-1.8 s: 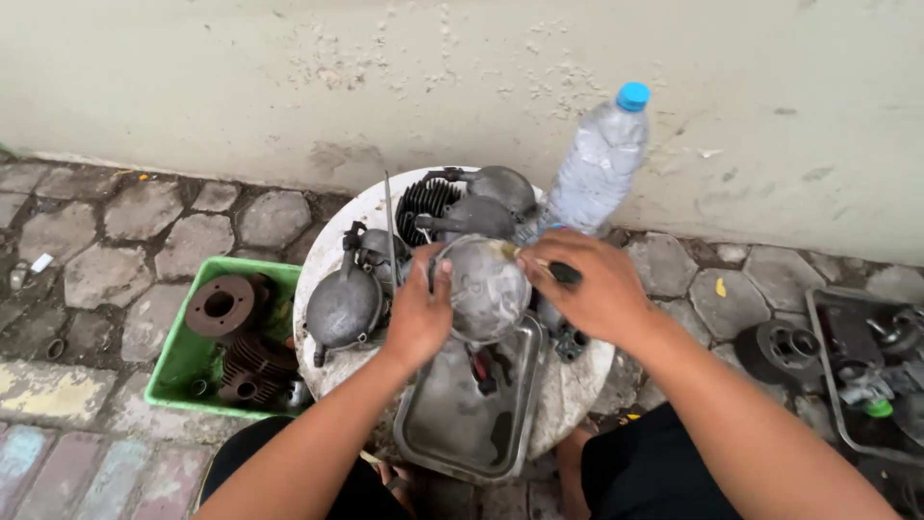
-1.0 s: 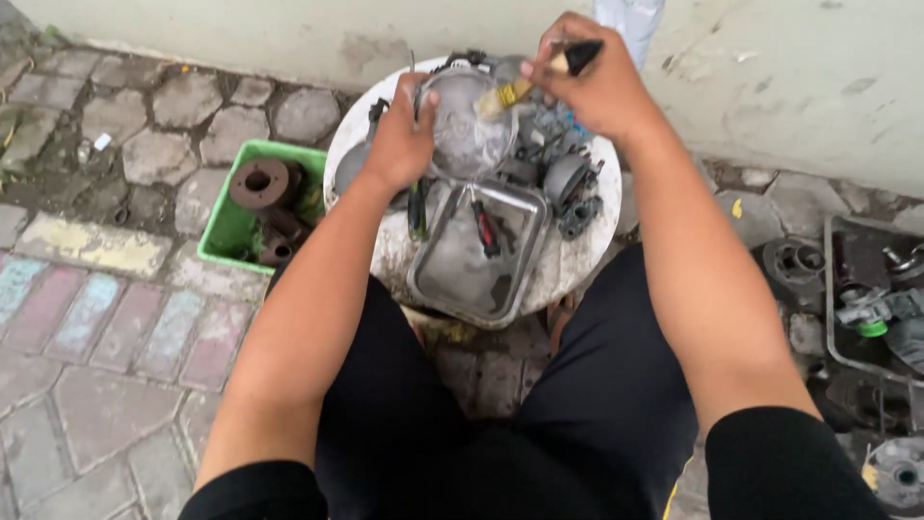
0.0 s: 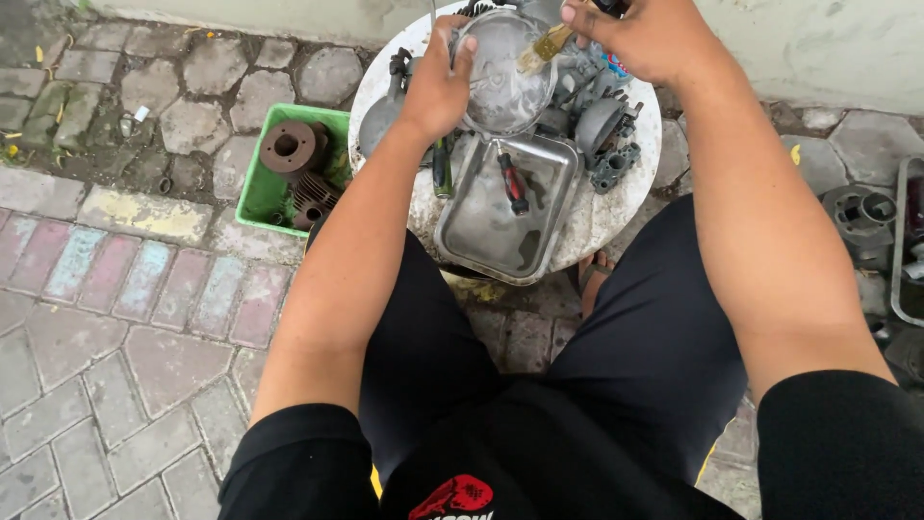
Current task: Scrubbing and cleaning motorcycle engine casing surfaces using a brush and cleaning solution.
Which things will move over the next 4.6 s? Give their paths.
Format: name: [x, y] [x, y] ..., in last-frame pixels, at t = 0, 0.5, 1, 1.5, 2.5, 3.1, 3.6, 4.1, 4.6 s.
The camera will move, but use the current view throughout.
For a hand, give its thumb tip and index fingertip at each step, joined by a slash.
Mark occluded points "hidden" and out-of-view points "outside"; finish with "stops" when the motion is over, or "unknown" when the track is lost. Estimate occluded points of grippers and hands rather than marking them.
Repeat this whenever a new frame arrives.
small round soapy metal cover: [505, 72] [501, 36] [512, 52] [511, 44] [500, 13] [498, 7] [498, 15] [497, 11] [491, 25]
wooden paintbrush with black handle tip: [562, 32] outside [592, 8] [574, 35] [559, 7] [569, 14] outside [552, 16] outside
left hand: [470, 41]/[469, 31] outside outside/[475, 15] [481, 11]/[478, 13] outside/[468, 0] outside outside outside [463, 4]/[462, 6]
right hand: [572, 18]/outside outside [576, 18]/[556, 12] [564, 53]/[548, 34] [542, 13]/[538, 16] [554, 28]/[543, 24] outside [542, 26]/[534, 22] outside

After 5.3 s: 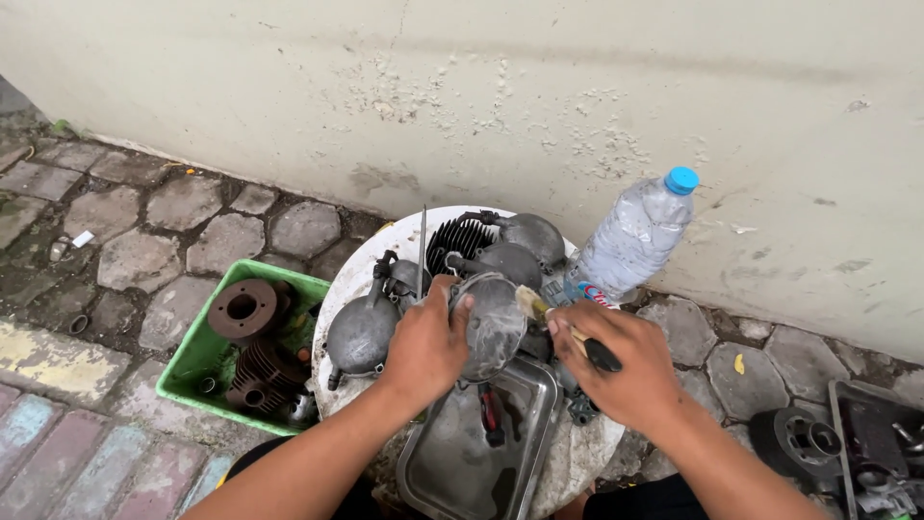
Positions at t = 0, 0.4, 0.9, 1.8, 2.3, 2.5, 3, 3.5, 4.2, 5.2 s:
small round soapy metal cover: [488, 326] [489, 319] [504, 314] [503, 325] [505, 304] [505, 292] [457, 280] [384, 276] [253, 338] [267, 342]
wooden paintbrush with black handle tip: [567, 329] [546, 334] [574, 302] [561, 320] [627, 250] [611, 222] [539, 242] [505, 274] [344, 316] [378, 193]
large domed grey engine cover with pipe fitting: [362, 334] [362, 334] [362, 334] [362, 334] [362, 334] [362, 334] [362, 334] [362, 334] [348, 352] [330, 232]
left hand: [474, 306]/[463, 289] [470, 297]/[459, 283] [469, 282]/[458, 268] [470, 288]/[475, 282] [474, 276]/[478, 277] [473, 256]/[448, 256] [413, 260]/[404, 237] [343, 270]/[338, 245] [216, 332]/[203, 325] [228, 331]/[222, 326]
right hand: [560, 330]/[548, 321] [544, 333]/[533, 336] [569, 311]/[555, 294] [556, 340]/[543, 324] [655, 253]/[627, 238] [652, 231]/[613, 210] [541, 237]/[528, 234] [498, 279]/[482, 269] [364, 394]/[336, 352] [368, 250]/[349, 230]

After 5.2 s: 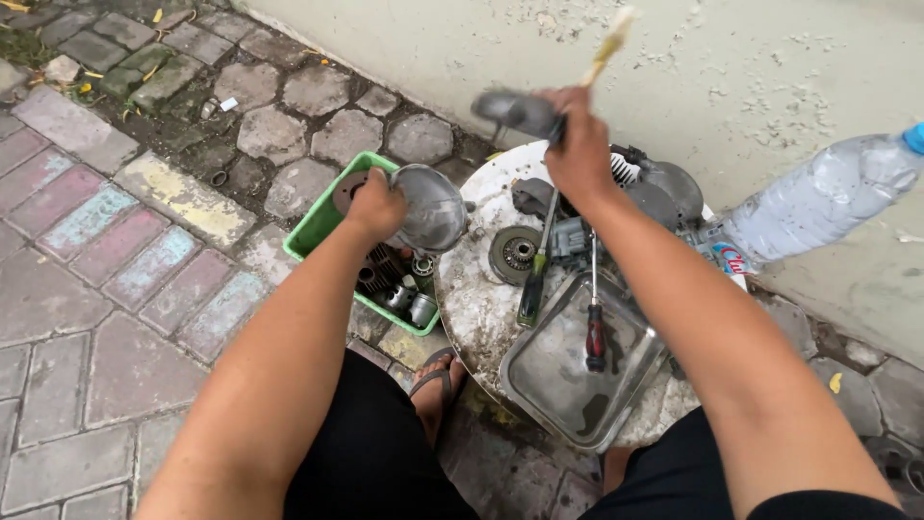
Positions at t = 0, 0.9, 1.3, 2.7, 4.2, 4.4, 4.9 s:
small round soapy metal cover: [427, 208] [463, 228] [482, 229] [534, 216] stops
wooden paintbrush with black handle tip: [591, 75] [789, 194] [788, 193] [799, 202] [818, 232] [823, 231] [777, 230]
large domed grey engine cover with pipe fitting: [517, 113] [711, 192] [710, 200] [763, 185] [669, 235] [702, 235] [707, 256]
left hand: [398, 188]/[388, 185] [455, 249]/[422, 241] [489, 224]/[433, 233] [596, 152]/[593, 199] [589, 242]/[581, 215] [607, 263]/[579, 241] [654, 277]/[592, 276]
right hand: [554, 136]/[549, 109] [731, 203]/[752, 194] [746, 214]/[761, 204] [759, 191]/[778, 185] [780, 240]/[797, 250] [777, 237]/[793, 246] [735, 218]/[755, 230]

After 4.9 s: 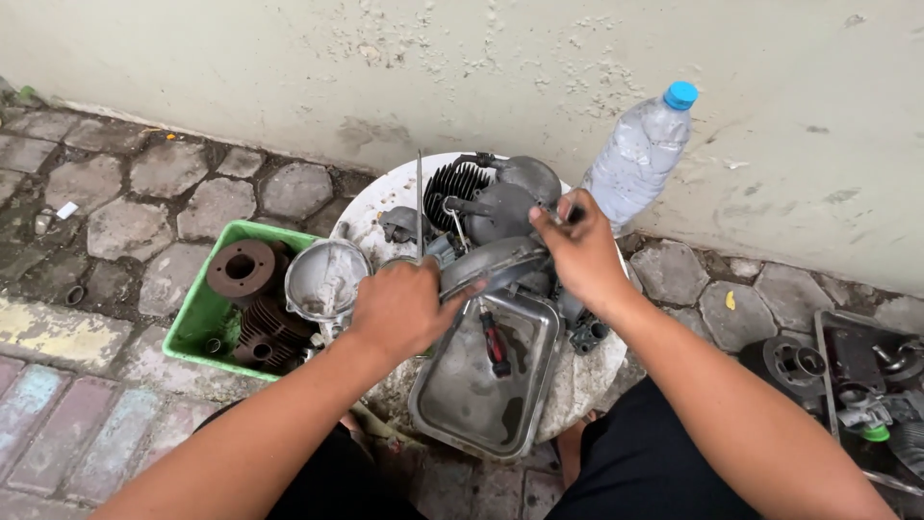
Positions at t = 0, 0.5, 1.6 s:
wooden paintbrush with black handle tip: [573, 214] [548, 189] [487, 350]
large domed grey engine cover with pipe fitting: [494, 269] [477, 275] [407, 258]
left hand: [478, 291]/[430, 304] [452, 268]/[420, 325] [378, 253]/[353, 308]
right hand: [536, 213]/[557, 218] [534, 189]/[536, 195] [493, 427]/[473, 363]

